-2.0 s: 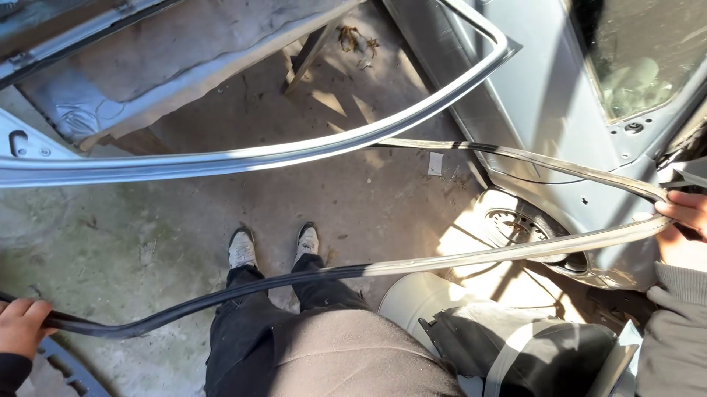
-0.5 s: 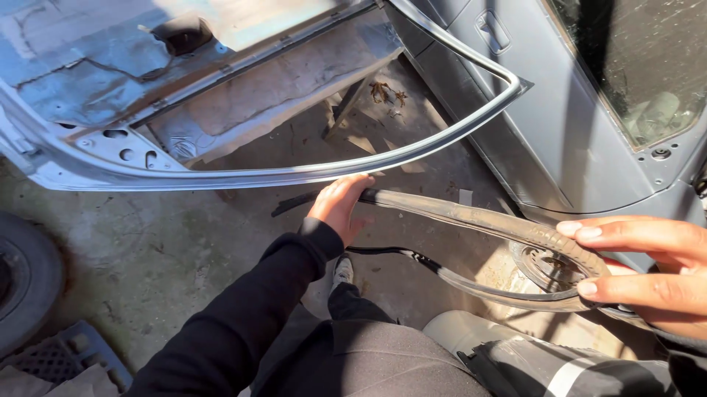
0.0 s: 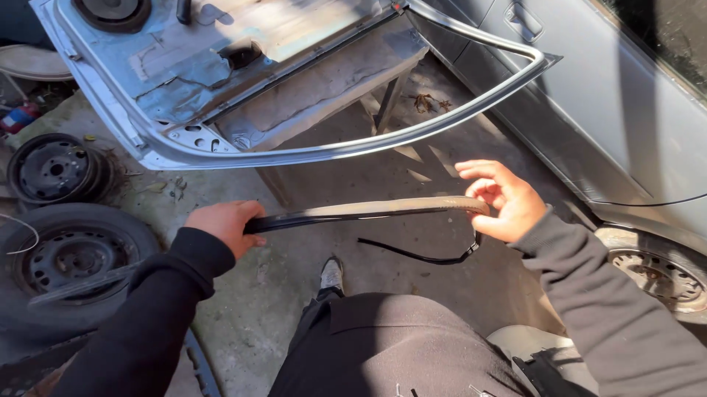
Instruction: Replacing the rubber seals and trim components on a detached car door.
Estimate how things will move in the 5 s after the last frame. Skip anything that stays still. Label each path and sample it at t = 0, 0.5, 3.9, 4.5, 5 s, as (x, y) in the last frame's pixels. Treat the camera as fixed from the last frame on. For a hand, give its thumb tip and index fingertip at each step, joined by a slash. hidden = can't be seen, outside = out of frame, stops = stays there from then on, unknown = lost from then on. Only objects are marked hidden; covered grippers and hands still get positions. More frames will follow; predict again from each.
long black rubber window seal: (409, 205) (370, 228) outside (226, 386) (331, 373)
left hand: (260, 244)/(256, 221) (173, 325)/(148, 303) outside outside (173, 351)/(197, 309)
right hand: (470, 215)/(462, 175) (431, 229)/(424, 220) unknown

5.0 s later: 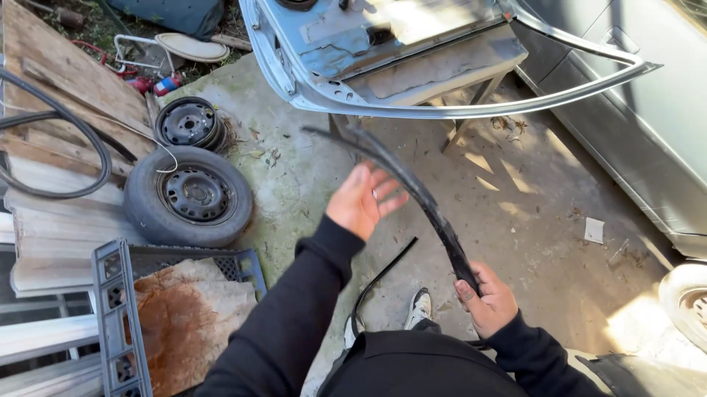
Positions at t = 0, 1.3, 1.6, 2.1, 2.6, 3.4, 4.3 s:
long black rubber window seal: (453, 249) (470, 232) (468, 226) (452, 222) (448, 240) (426, 171) (435, 213)
left hand: (366, 176)/(378, 159) (405, 121)/(397, 85) (415, 108)/(403, 82) (400, 121)/(357, 85) (414, 152)/(367, 109) (431, 204)/(413, 153) (427, 161)/(394, 119)
right hand: (460, 285)/(457, 270) (480, 270)/(463, 266) (476, 264)/(461, 260) (464, 260)/(450, 260) (458, 233)/(453, 201) (429, 117)/(454, 48) (437, 246)/(432, 222)

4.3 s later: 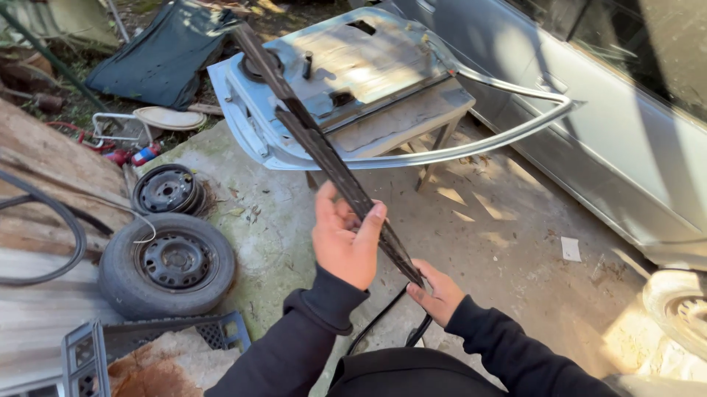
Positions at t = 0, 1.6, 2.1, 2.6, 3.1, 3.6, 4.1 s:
long black rubber window seal: (400, 258) (620, 196) (582, 199) (610, 217) (607, 230) (544, 208) (509, 192)
left hand: (380, 214)/(347, 179) (419, 92)/(415, 97) (482, 110)/(470, 114) (550, 82)/(532, 76) (630, 179)/(610, 175) (505, 120)/(500, 124) (480, 150)/(481, 146)

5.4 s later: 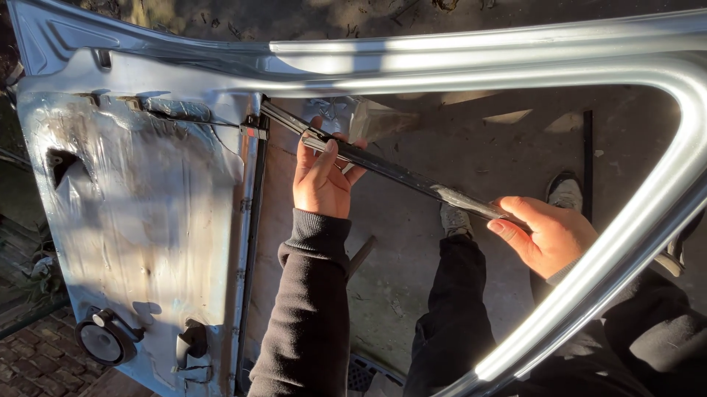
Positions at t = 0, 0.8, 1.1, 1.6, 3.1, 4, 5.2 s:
long black rubber window seal: (464, 202) (457, 165) (457, 170) (458, 186) (456, 191) (452, 159) (449, 163)
left hand: (330, 146)/(317, 118) (278, 127)/(283, 119) (297, 125)/(275, 116) (295, 118)/(288, 125) (278, 105)/(275, 125) (272, 105)/(278, 103) (273, 101)/(278, 105)
right hand: (495, 228)/(500, 208) (501, 198)/(506, 179) (492, 202)/(496, 185) (490, 210)/(489, 202) (489, 212)/(481, 201) (495, 183)/(497, 163) (477, 184)/(475, 179)

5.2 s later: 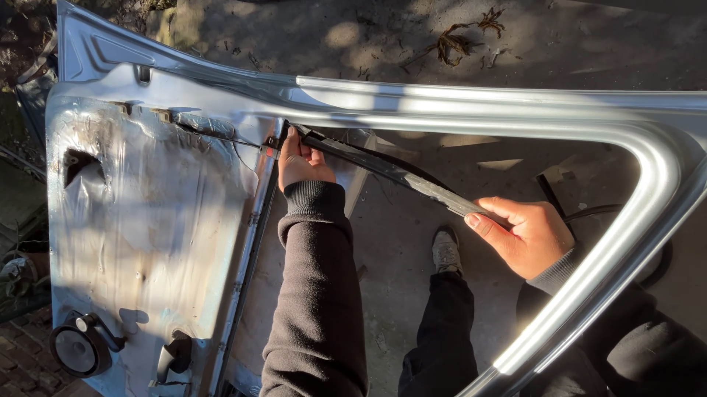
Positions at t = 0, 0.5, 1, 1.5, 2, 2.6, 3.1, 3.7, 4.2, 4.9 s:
long black rubber window seal: (447, 198) (442, 205) (434, 203) (438, 201) (434, 205) (433, 209) (435, 206) (438, 195) (442, 196) (435, 189)
left hand: (289, 127)/(293, 131) (306, 132)/(304, 138) (296, 141)/(296, 144) (289, 145)/(293, 143) (289, 148)/(292, 146) (298, 131)/(301, 134) (293, 159)/(288, 158) (303, 136)/(291, 157) (301, 133)/(299, 136) (307, 136)/(304, 135)
right hand: (472, 220)/(471, 215) (479, 226)/(477, 238) (463, 224)/(466, 242) (462, 222)/(463, 234) (464, 225)/(467, 242) (464, 226)/(464, 243) (466, 225)/(461, 224) (465, 218)/(462, 212) (473, 217)/(468, 209) (476, 217)/(476, 207)

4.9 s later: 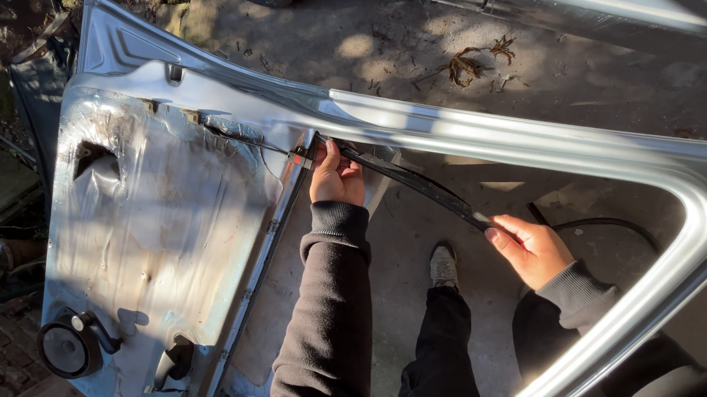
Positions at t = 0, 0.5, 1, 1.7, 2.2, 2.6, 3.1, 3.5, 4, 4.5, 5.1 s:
long black rubber window seal: (453, 205) (456, 207) (460, 205) (475, 179) (473, 173) (470, 172) (475, 178) (493, 174) (516, 223) (544, 175) (497, 167)
left hand: (328, 143)/(324, 142) (328, 136)/(323, 136) (327, 132)/(324, 134) (336, 142)/(332, 136) (346, 144)/(333, 136) (361, 155)/(338, 119) (380, 145)/(385, 140) (411, 139)/(415, 135) (415, 142)/(399, 133) (423, 135)/(400, 120) (353, 129)/(353, 121)
right hand: (492, 236)/(492, 225) (490, 239)/(487, 226) (489, 232)/(487, 222) (513, 201)/(494, 202) (512, 190)/(497, 198) (507, 195)/(495, 197) (508, 198)/(501, 204) (536, 212)/(530, 186) (705, 73)/(650, 96) (624, 115)/(627, 124) (636, 114)/(637, 124)

